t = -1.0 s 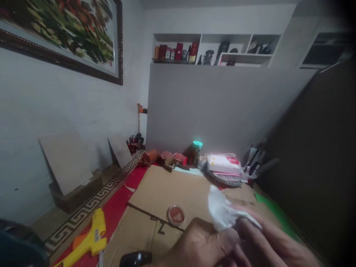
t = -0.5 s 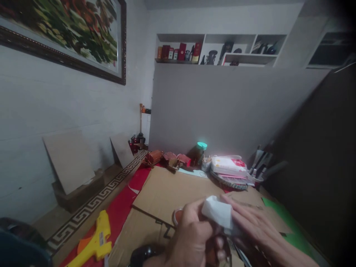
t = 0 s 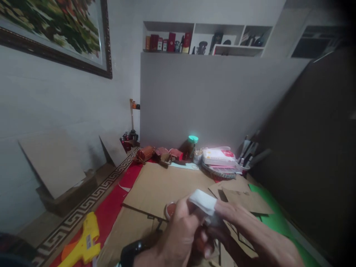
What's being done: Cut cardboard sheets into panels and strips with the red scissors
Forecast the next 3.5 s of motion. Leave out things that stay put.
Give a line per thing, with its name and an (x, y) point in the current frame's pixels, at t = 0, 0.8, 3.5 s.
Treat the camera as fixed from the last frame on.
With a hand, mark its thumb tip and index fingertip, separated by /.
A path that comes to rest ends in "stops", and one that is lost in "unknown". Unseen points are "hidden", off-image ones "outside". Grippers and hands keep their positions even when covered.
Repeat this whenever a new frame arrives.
white tissue: (204, 202) (206, 202) (211, 189)
left hand: (213, 201)/(210, 206) (208, 209)/(205, 203) (160, 227)/(166, 232)
right hand: (222, 225)/(213, 207) (221, 218)/(211, 204) (189, 171)/(191, 171)

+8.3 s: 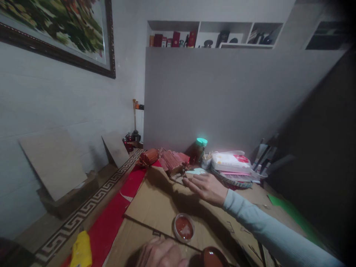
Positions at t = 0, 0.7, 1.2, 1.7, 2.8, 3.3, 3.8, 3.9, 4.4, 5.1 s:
white tissue: hidden hidden hidden (239, 221) (248, 237) outside (228, 242) (224, 228) outside hidden
brown cardboard model boat with roof: (172, 163) (170, 168) (166, 180) (164, 196) (163, 205) (167, 205) (169, 211) (174, 219) (190, 241) hidden
right hand: (188, 187)/(186, 183) (187, 191)/(187, 188) (193, 221)/(184, 204) (208, 260)/(189, 231) outside/(189, 242) outside (225, 218)/(213, 214) (220, 214)/(210, 197) (202, 245)/(192, 178) unknown

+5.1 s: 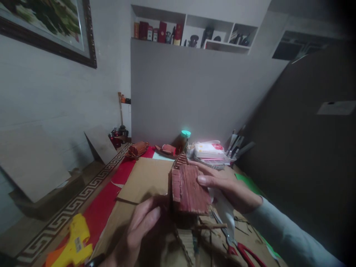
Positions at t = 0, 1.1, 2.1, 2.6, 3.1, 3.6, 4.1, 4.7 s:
white tissue: hidden (276, 201) (180, 161) (165, 155) (172, 153) (144, 192) (191, 192) hidden
brown cardboard model boat with roof: hidden (232, 175) (163, 153) (151, 149) stops
left hand: (161, 207)/(169, 193) (164, 200)/(172, 213) unknown

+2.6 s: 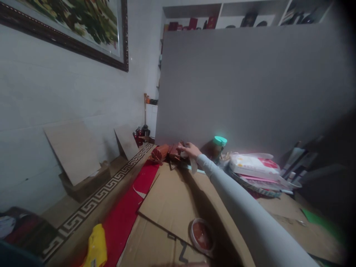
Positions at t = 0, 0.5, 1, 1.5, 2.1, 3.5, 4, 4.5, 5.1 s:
white tissue: (193, 164) (209, 167) (182, 241) hidden hidden hidden hidden hidden hidden
paint-stained clear round lid: (202, 236) (202, 236) (202, 236) (202, 236) (202, 236) (204, 235) (208, 233) outside outside
right hand: (182, 146)/(183, 144) (194, 145)/(192, 144) outside/(178, 250) outside outside outside outside outside outside

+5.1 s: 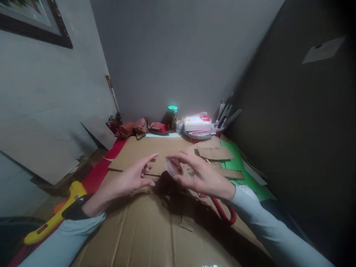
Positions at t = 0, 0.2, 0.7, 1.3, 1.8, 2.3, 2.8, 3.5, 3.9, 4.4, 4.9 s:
paint-stained clear round lid: (174, 167) (169, 170) (165, 172) (165, 176) (161, 177) (163, 177) (165, 178) (166, 178) (174, 149) hidden hidden
small jar of brown paint: (168, 183) (168, 183) (166, 181) (166, 181) (162, 182) (163, 181) (164, 181) (165, 182) (172, 153) (173, 128) (173, 128)
left hand: (157, 181)/(159, 154) (155, 186)/(158, 158) (165, 192)/(164, 157) (168, 191)/(165, 159) (168, 191)/(165, 159) (170, 187)/(166, 161) (168, 188)/(165, 160) (166, 189)/(166, 165) (151, 192)/(159, 165) (146, 186)/(156, 173) (146, 184)/(155, 175)
right hand: (177, 179)/(168, 160) (171, 184)/(161, 178) (168, 185)/(160, 181) (169, 188)/(165, 175) (170, 188)/(167, 179) (166, 182)/(171, 180) (163, 182)/(171, 180) (163, 183)/(171, 182) (172, 149)/(182, 150) (172, 128)/(174, 124) (173, 131)/(175, 126)

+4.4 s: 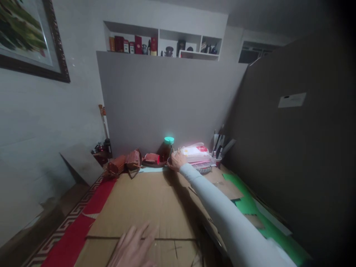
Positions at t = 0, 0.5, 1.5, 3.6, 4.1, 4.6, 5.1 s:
left hand: (143, 258)/(156, 230) (142, 256)/(155, 234) (148, 240)/(152, 229) (152, 251)/(160, 241) outside outside outside
right hand: (171, 162)/(172, 156) (172, 164)/(173, 159) (183, 233)/(180, 221) outside outside outside outside

